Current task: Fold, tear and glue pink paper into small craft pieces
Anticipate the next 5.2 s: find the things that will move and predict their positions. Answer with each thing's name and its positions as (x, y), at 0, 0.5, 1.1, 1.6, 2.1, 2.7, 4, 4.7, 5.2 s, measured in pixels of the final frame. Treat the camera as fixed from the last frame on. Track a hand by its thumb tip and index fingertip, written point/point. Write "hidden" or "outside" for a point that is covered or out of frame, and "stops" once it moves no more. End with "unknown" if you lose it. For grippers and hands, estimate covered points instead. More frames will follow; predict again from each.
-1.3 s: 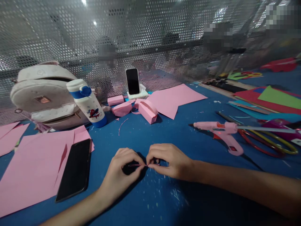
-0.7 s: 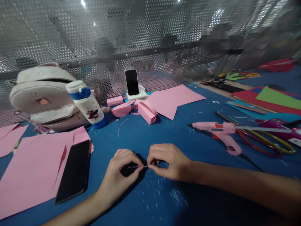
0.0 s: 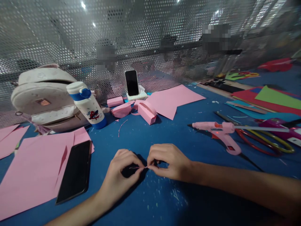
narrow pink paper strip: (145, 167) (145, 167) (146, 168) (147, 169) (146, 168) (147, 166) (146, 167) (146, 167) (143, 156)
left hand: (144, 166)/(145, 170) (144, 166)/(144, 170) (145, 167)/(145, 172) (145, 167)/(145, 173) (144, 166)/(144, 171) (145, 166)/(145, 170) (146, 167)/(144, 173) (143, 165)/(145, 170) (138, 157)/(140, 156)
right hand: (150, 165)/(150, 168) (149, 165)/(150, 168) (148, 167)/(150, 169) (149, 167)/(150, 170) (148, 167)/(149, 168) (150, 165)/(151, 167) (149, 167)/(150, 169) (149, 165)/(151, 169) (153, 151)/(150, 151)

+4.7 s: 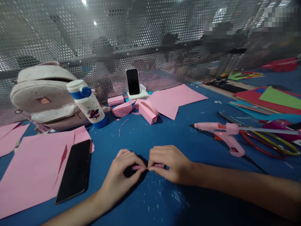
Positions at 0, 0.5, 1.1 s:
narrow pink paper strip: (147, 168) (144, 157) (150, 174)
left hand: (144, 166)/(145, 171) (139, 158)/(141, 156) (139, 157)/(144, 159)
right hand: (149, 166)/(152, 170) (154, 151)/(151, 152) (154, 151)/(149, 153)

